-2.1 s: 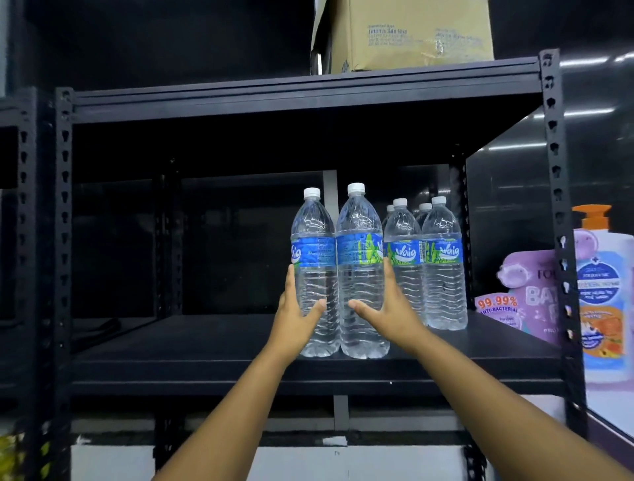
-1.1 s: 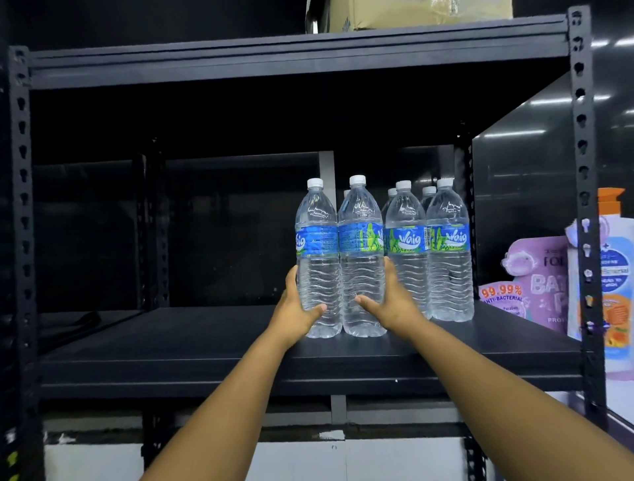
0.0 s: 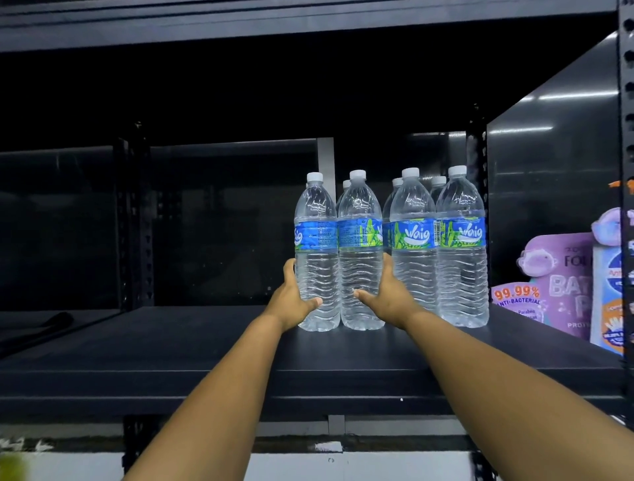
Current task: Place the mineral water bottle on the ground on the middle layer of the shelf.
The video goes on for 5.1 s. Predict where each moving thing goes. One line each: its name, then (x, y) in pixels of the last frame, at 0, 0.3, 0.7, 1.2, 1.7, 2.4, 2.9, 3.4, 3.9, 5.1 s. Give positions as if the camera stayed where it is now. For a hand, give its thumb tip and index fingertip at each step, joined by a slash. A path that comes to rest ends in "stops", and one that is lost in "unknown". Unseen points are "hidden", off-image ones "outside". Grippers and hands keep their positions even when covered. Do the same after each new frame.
left hand: (321, 299)/(296, 257) (321, 299)/(297, 258) (325, 297)/(295, 258) (326, 296)/(296, 258) (319, 297)/(296, 259) (322, 294)/(290, 258) (329, 295)/(291, 254) (323, 297)/(296, 254) (320, 302)/(298, 253) (318, 319)/(301, 281)
right hand: (354, 291)/(388, 251) (352, 290)/(388, 251) (360, 282)/(386, 252) (358, 284)/(389, 253) (358, 291)/(384, 248) (355, 290)/(384, 243) (347, 297)/(382, 244) (352, 292)/(382, 242) (354, 294)/(381, 242) (365, 321)/(379, 275)

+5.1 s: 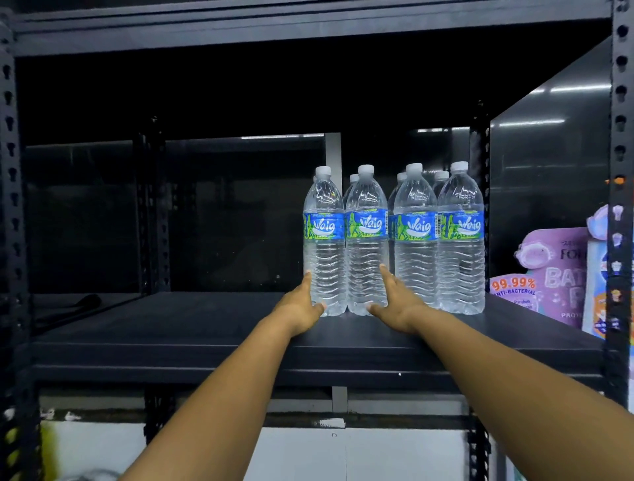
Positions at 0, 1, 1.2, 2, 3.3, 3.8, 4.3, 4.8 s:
left hand: (325, 302)/(309, 268) (326, 337)/(306, 323) (329, 340)/(308, 322) (465, 472)/(405, 450) outside outside unknown
right hand: (367, 305)/(381, 263) (368, 334)/(383, 315) (378, 340)/(394, 319) (523, 468)/(517, 434) outside outside outside unknown

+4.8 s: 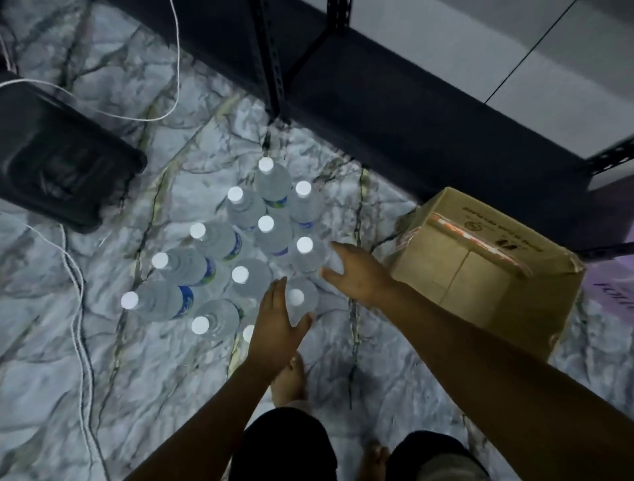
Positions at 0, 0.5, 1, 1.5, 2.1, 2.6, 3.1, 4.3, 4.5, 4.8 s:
clear water bottle with blue label: (300, 298) (302, 295) (304, 287) (317, 275) (308, 275) (308, 274) (310, 278) (320, 286) stops
clear water bottle with blue label: (309, 257) (305, 258) (328, 257) (347, 267) (342, 273) (342, 273) (343, 277) (350, 279) (349, 279) (353, 282)
left hand: (315, 314)/(282, 282) (318, 296)/(297, 274) (318, 281)/(301, 268) (331, 265)/(310, 244) (323, 266)/(293, 246) (321, 264)/(294, 245) (326, 268)/(296, 248) (334, 277)/(311, 254) (336, 278)/(310, 252) (341, 276)/(321, 249)
right hand: (319, 270)/(328, 244) (292, 267)/(304, 229) (312, 255)/(328, 226) (342, 246)/(347, 224) (334, 258)/(341, 231) (334, 259)/(348, 231) (330, 267)/(352, 235) (340, 265)/(363, 237) (338, 264)/(362, 235) (346, 257)/(369, 234)

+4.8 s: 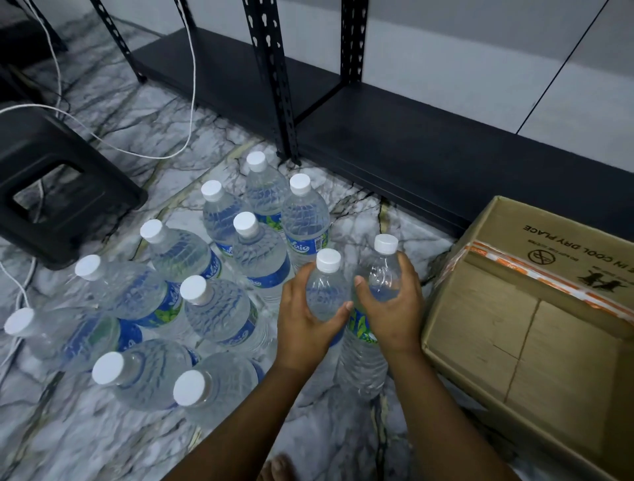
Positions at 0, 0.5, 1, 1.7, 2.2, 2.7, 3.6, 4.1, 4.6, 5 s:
clear water bottle with blue label: (323, 315) (318, 300) (313, 192) hidden hidden hidden hidden hidden hidden hidden
clear water bottle with blue label: (371, 317) (379, 304) (436, 234) hidden hidden hidden hidden hidden hidden hidden
left hand: (352, 305)/(320, 260) (346, 275)/(314, 230) (361, 156)/(310, 81) unknown
right hand: (358, 276)/(391, 250) (365, 257)/(399, 225) (408, 168)/(465, 120) unknown

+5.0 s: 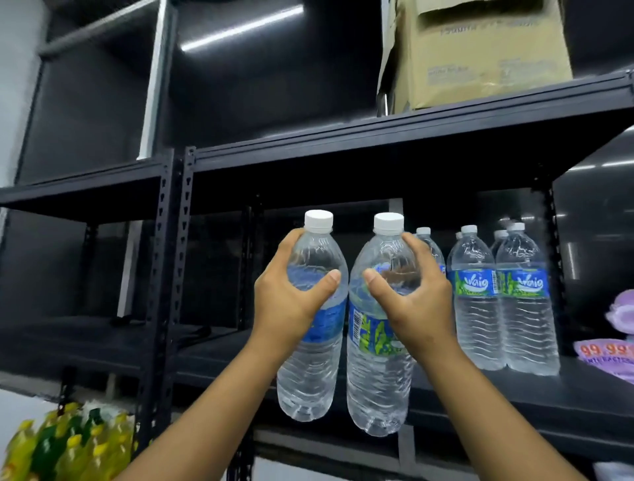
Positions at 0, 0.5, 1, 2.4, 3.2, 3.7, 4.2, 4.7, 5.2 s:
clear water bottle with blue label: (313, 317) (297, 293) (300, 298) (299, 293) stops
clear water bottle with blue label: (382, 325) (348, 296) (341, 299) (338, 295) (333, 294) stops
left hand: (338, 273)/(314, 228) (314, 244)/(297, 220) (313, 243)/(308, 236) (306, 322)/(286, 285) (307, 319)/(291, 285) (306, 319)/(293, 286) (303, 304)/(285, 279) (301, 310)/(290, 279) (302, 311)/(287, 280)
right hand: (365, 274)/(397, 233) (337, 240)/(358, 216) (333, 240)/(343, 238) (329, 322)/(364, 284) (322, 317)/(354, 286) (322, 315)/(353, 286) (321, 304)/(352, 277) stops

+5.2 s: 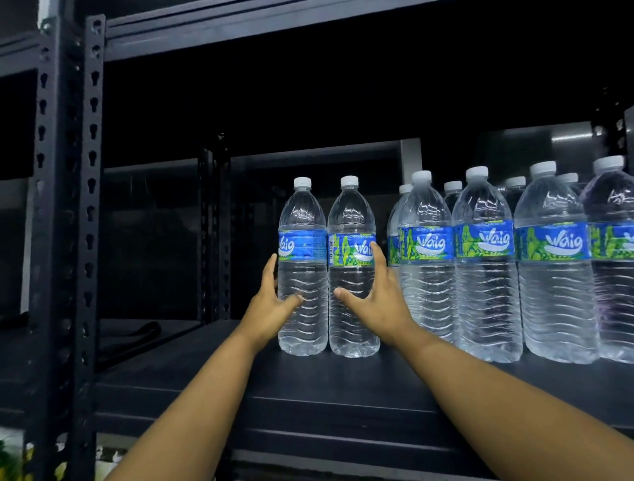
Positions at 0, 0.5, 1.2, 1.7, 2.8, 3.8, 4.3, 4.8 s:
left hand: (303, 296)/(277, 251) (308, 300)/(281, 252) (307, 303)/(284, 252) (303, 302)/(281, 252) (307, 303)/(277, 256) (306, 346)/(285, 322) (344, 358)/(317, 334) (495, 468)/(418, 397)
right hand: (337, 289)/(372, 239) (340, 291)/(373, 242) (343, 293)/(375, 243) (345, 293)/(376, 244) (343, 295)/(375, 246) (352, 342)/(366, 318) (396, 361)/(417, 359) (596, 477)/(564, 420)

